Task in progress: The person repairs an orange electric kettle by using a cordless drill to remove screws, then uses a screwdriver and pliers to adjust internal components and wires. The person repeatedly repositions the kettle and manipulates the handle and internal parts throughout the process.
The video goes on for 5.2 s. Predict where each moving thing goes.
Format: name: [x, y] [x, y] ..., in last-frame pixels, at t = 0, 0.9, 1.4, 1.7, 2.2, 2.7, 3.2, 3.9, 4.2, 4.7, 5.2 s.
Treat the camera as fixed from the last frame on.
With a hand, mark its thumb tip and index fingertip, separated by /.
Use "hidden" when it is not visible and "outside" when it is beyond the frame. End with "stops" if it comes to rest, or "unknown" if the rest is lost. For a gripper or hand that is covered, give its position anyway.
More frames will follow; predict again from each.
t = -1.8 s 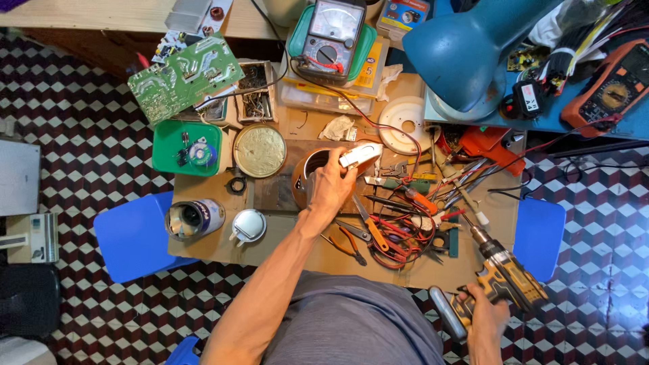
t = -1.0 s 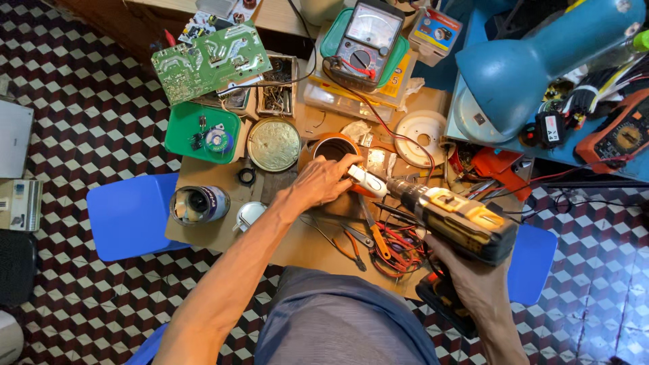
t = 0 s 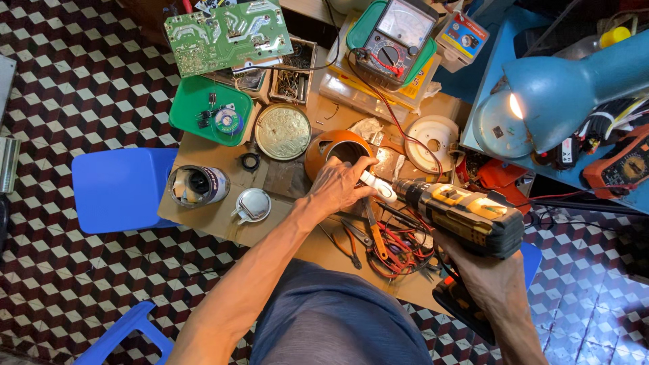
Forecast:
orange electric kettle: [338, 160] [343, 156] [342, 156] [342, 159] [337, 157] [333, 149] stops
yellow and black cordless drill: [464, 221] [451, 220] [440, 233] [442, 240] [433, 259] [414, 273] [407, 257] [408, 253] [409, 252] [409, 252] [412, 233]
white curved handle cover: [378, 186] [378, 193] [375, 194] [374, 194] [370, 188] [371, 181] [374, 173] [374, 173] [373, 173] [373, 173] [372, 180]
left hand: [375, 192]/[373, 160] [376, 199]/[377, 171] [374, 196]/[373, 175] [373, 194]/[372, 175] [369, 190]/[369, 171] [355, 184]/[368, 166] [358, 176]/[369, 158] [361, 177]/[369, 157] [360, 177]/[370, 158] [360, 177]/[369, 158] [357, 182]/[367, 165]
right hand: [439, 236]/[453, 210] [432, 224]/[425, 208] [421, 257]/[424, 233] [415, 254]/[430, 230] [398, 266]/[412, 243] [376, 273]/[398, 259] [369, 258]/[394, 241] [373, 254]/[394, 239] [372, 252]/[394, 239] [373, 253]/[394, 241] [381, 246]/[395, 225]

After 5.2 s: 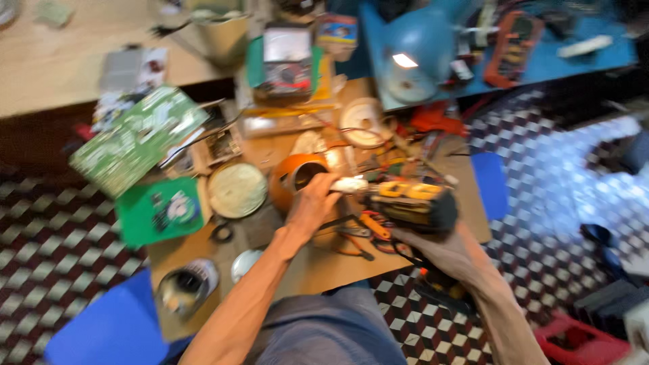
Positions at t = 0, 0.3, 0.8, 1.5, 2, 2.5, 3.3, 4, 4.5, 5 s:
orange electric kettle: [300, 180] [309, 179] [310, 175] [308, 180] [309, 180] [310, 179] [320, 171] [314, 176] [300, 181] [294, 180]
yellow and black cordless drill: [411, 208] [418, 186] [421, 186] [425, 185] [432, 195] [441, 202] [458, 207] [442, 210] stops
white curved handle cover: [349, 186] [351, 182] [355, 179] [359, 179] [361, 182] [362, 181] [355, 168] [334, 155] [301, 146] [247, 161]
left hand: [338, 195]/[336, 177] [346, 189]/[347, 170] [351, 188]/[350, 168] [352, 192]/[352, 169] [354, 192]/[353, 170] [356, 190]/[353, 171] [346, 180]/[338, 162] [326, 174]/[314, 160] [284, 183]/[278, 165] [236, 203]/[243, 199]
right hand: [394, 235]/[393, 210] [404, 209]/[403, 186] [405, 210]/[402, 197] [406, 211]/[404, 192] [412, 222]/[410, 203] [419, 225]/[421, 202] [450, 205]/[443, 200] [352, 181]/[356, 147] [337, 182]/[340, 145] [343, 187]/[339, 173]

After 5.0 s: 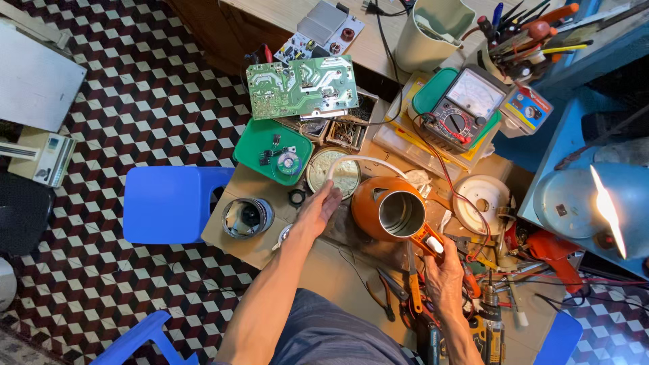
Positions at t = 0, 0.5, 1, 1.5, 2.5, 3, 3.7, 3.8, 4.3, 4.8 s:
orange electric kettle: [390, 210] [396, 210] [400, 222] [411, 230] [412, 228] [411, 230] [426, 238] [426, 237] stops
small white switch button: [434, 244] [435, 250] [432, 243] [447, 247] [454, 255] [431, 254] [448, 258] [448, 256] [479, 257] [451, 272]
left hand: [328, 185]/[333, 185] [337, 186]/[331, 187] [368, 232]/[370, 222] [319, 230]/[322, 222] [343, 222]/[339, 216] [415, 259]/[421, 236] [423, 252]/[432, 245] [421, 251]/[431, 245] [423, 249]/[434, 243] [440, 250]/[427, 239]
right hand: [428, 251]/[434, 237] [428, 260]/[433, 249] [424, 258]/[428, 250] [436, 261]/[444, 251] [439, 262]/[447, 255] [427, 268]/[435, 251] [449, 265]/[462, 256] [449, 265]/[460, 257] [485, 265]/[483, 256] [466, 268]/[459, 268]

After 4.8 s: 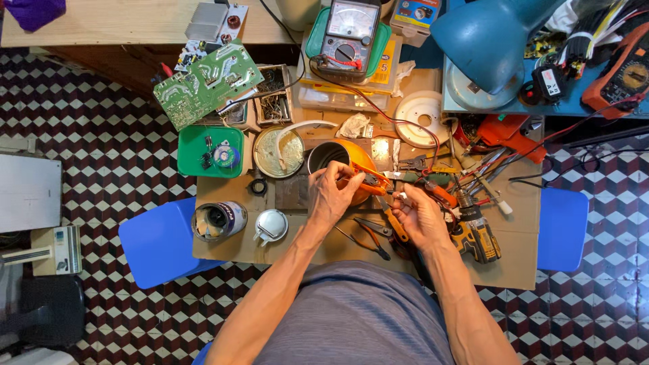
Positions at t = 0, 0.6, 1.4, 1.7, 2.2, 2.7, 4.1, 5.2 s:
orange electric kettle: [343, 169] [347, 170] [344, 171] [328, 176] [322, 178] [349, 166] [347, 199] [358, 199]
small white switch button: [400, 196] [401, 212] [404, 193] [327, 155] [312, 147] [299, 140] stops
left hand: [363, 177]/[350, 173] [370, 180]/[348, 170] [364, 171]/[352, 166] [368, 198]/[350, 168] [373, 210]/[360, 179] [345, 168]/[349, 148] [299, 177]/[303, 165] [314, 169]/[326, 169]
right hand: [409, 186]/[403, 189] [398, 189]/[391, 184] [414, 190]/[409, 184] [339, 153]/[334, 149] [289, 129]/[289, 120] [411, 208]/[413, 182] [405, 189]/[387, 181] [395, 189]/[392, 176]

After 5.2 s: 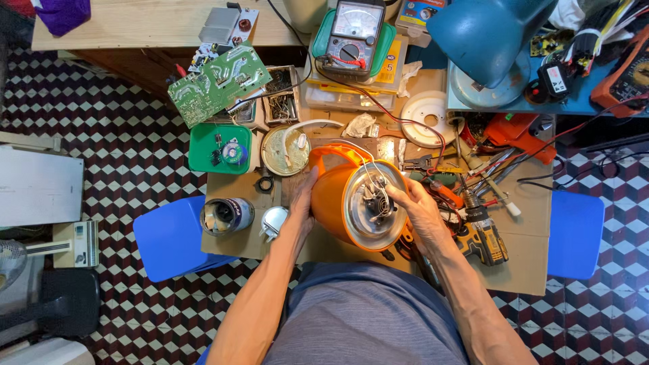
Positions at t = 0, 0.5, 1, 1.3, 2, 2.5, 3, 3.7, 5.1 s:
orange electric kettle: [357, 200] [353, 202] [352, 203] [351, 203] [345, 197] [346, 195] [347, 186] [346, 182] [358, 182]
left hand: [314, 170]/[328, 171] [310, 170]/[323, 170] [308, 166]/[319, 161] [307, 165]/[318, 163] [306, 161]/[310, 158] [308, 162]/[310, 154] [331, 167]/[321, 152] [325, 164]/[318, 145] [356, 173]/[355, 178]
right hand: [391, 189]/[390, 177] [389, 194]/[385, 183] [384, 198]/[387, 178] [382, 201]/[385, 178] [387, 205]/[383, 181] [390, 205]/[386, 177] [408, 229]/[405, 218] [423, 211]/[429, 203] [379, 204]/[387, 193]

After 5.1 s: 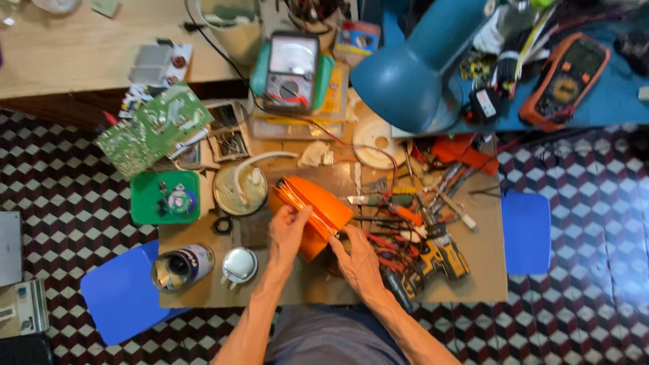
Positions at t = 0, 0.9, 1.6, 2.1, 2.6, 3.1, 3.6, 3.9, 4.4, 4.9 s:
orange electric kettle: [309, 215] [310, 212] [311, 214] [304, 210] [283, 210] [286, 212] [294, 212] stops
orange-handled screwdriver: [406, 214] [402, 205] [410, 213] [404, 232] [359, 232] [320, 234] [333, 242] stops
left hand: [306, 207]/[306, 210] [301, 200]/[317, 202] [298, 198]/[307, 195] [315, 208]/[304, 200] [310, 243]/[292, 232] [316, 259]/[311, 243] [291, 221]/[294, 208] [294, 222]/[298, 214] [298, 218]/[308, 212] [298, 220]/[304, 220]
right hand: [332, 239]/[340, 225] [405, 216]/[408, 204] [401, 227]/[410, 214] [408, 226]/[410, 235] [355, 254]/[354, 242] [301, 242]/[318, 235] [315, 245]/[325, 243] stops

